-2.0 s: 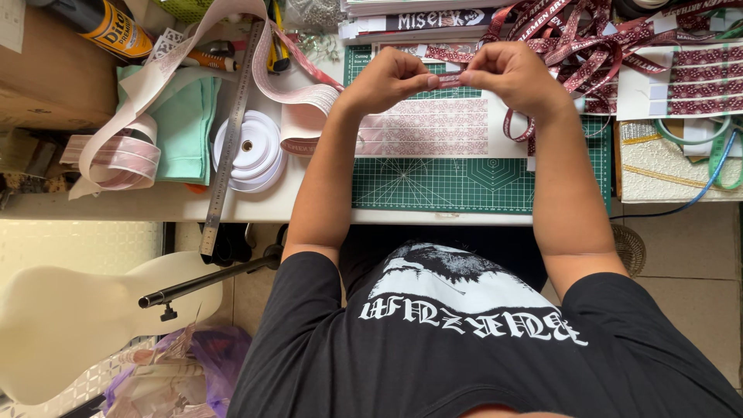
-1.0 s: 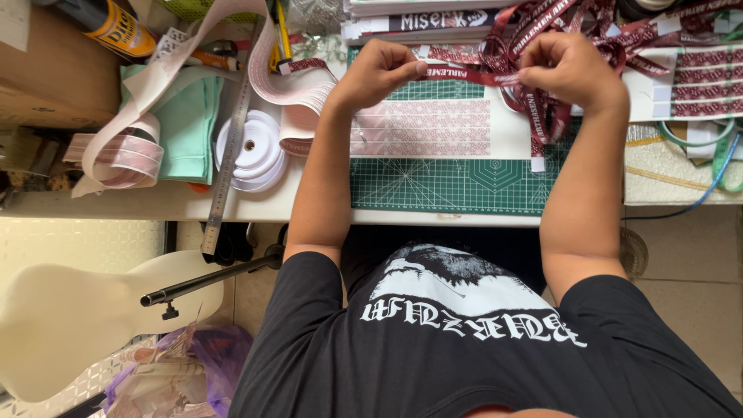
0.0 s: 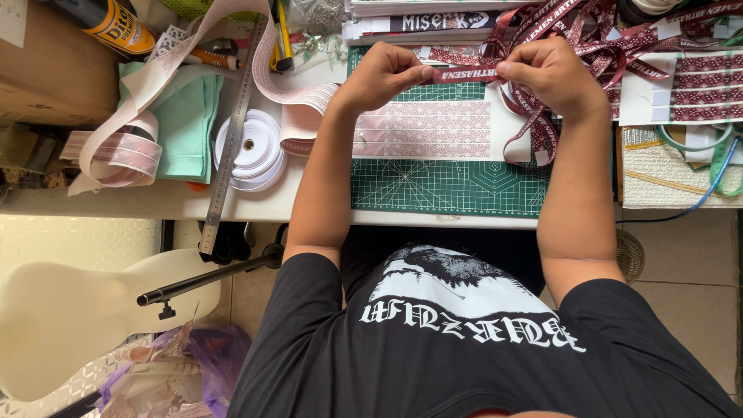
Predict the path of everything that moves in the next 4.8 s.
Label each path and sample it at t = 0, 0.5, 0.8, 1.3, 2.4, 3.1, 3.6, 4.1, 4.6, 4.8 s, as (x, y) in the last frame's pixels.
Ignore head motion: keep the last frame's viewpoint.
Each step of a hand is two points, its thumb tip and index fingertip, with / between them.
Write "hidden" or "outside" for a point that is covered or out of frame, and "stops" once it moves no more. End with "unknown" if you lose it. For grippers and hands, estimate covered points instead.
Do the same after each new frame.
maroon printed lanyard strap: (467, 74) (482, 76) (479, 89) (460, 93) (492, 70) (448, 142) (452, 141) (463, 165) (438, 164) (435, 166)
left hand: (432, 72)/(425, 85) (426, 68)/(414, 86) (437, 78)/(430, 90) (446, 91)/(433, 103) (415, 63)/(399, 82) (417, 64)/(425, 56) (448, 92)/(432, 105) (431, 81)/(420, 95) (412, 79)/(398, 90) (425, 81)/(415, 92)
right hand: (500, 69)/(500, 80) (525, 72)/(529, 83) (515, 56)/(520, 36) (439, 114)/(444, 92) (517, 90)/(520, 69) (472, 91)/(461, 70) (462, 88)/(461, 89) (532, 71)/(527, 62) (554, 77)/(547, 70) (533, 50)/(545, 35)

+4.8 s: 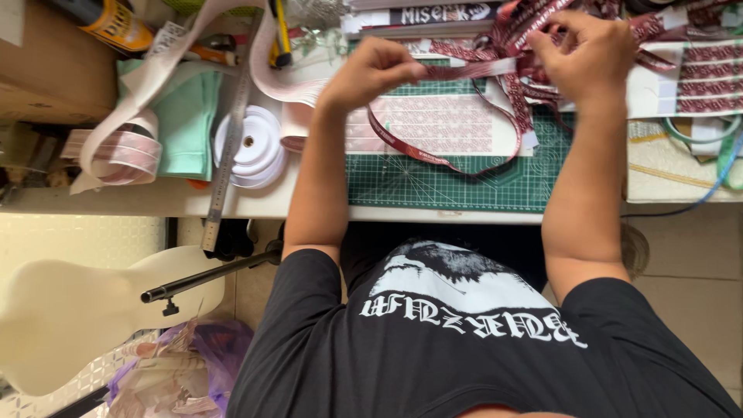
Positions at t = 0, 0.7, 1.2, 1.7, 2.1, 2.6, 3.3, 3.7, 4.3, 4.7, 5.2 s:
maroon printed lanyard strap: (432, 158) (428, 153) (455, 67) (453, 97) (445, 82) (458, 71) (464, 86) (433, 91) (466, 79) (475, 76) (479, 92)
left hand: (420, 70)/(410, 82) (436, 82)/(421, 94) (414, 69)/(398, 85) (435, 83)/(427, 94) (437, 84)/(417, 101) (416, 70)/(399, 90) (423, 74)/(412, 92) (439, 90)/(429, 101) (426, 82)/(412, 99) (413, 76)/(405, 94) (427, 81)/(416, 99)
right hand: (531, 34)/(544, 18) (487, 73)/(491, 78) (551, 57)/(552, 65) (466, 70)/(470, 43) (460, 80)/(467, 86) (505, 66)/(510, 74) (559, 44)/(561, 23) (435, 92)/(441, 100) (516, 73)/(523, 89) (552, 71)/(554, 86) (563, 35)/(585, 13)

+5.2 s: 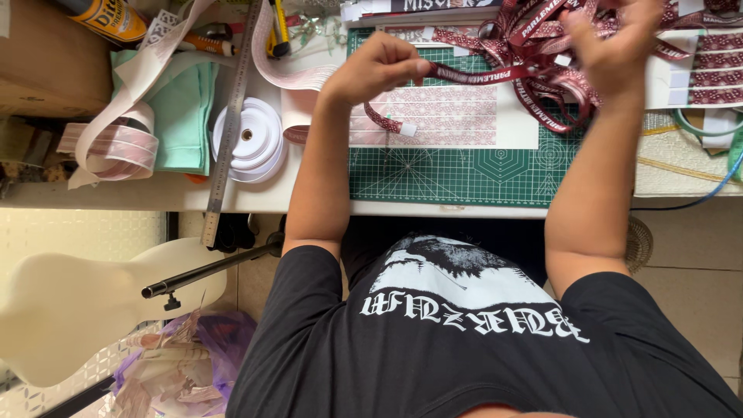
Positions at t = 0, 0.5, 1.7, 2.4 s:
maroon printed lanyard strap: (482, 78) (447, 71) (448, 96) (518, 134)
right hand: (571, 14)/outside (464, 64)/(468, 78) (453, 62)/(440, 48) (478, 65)/(482, 77)

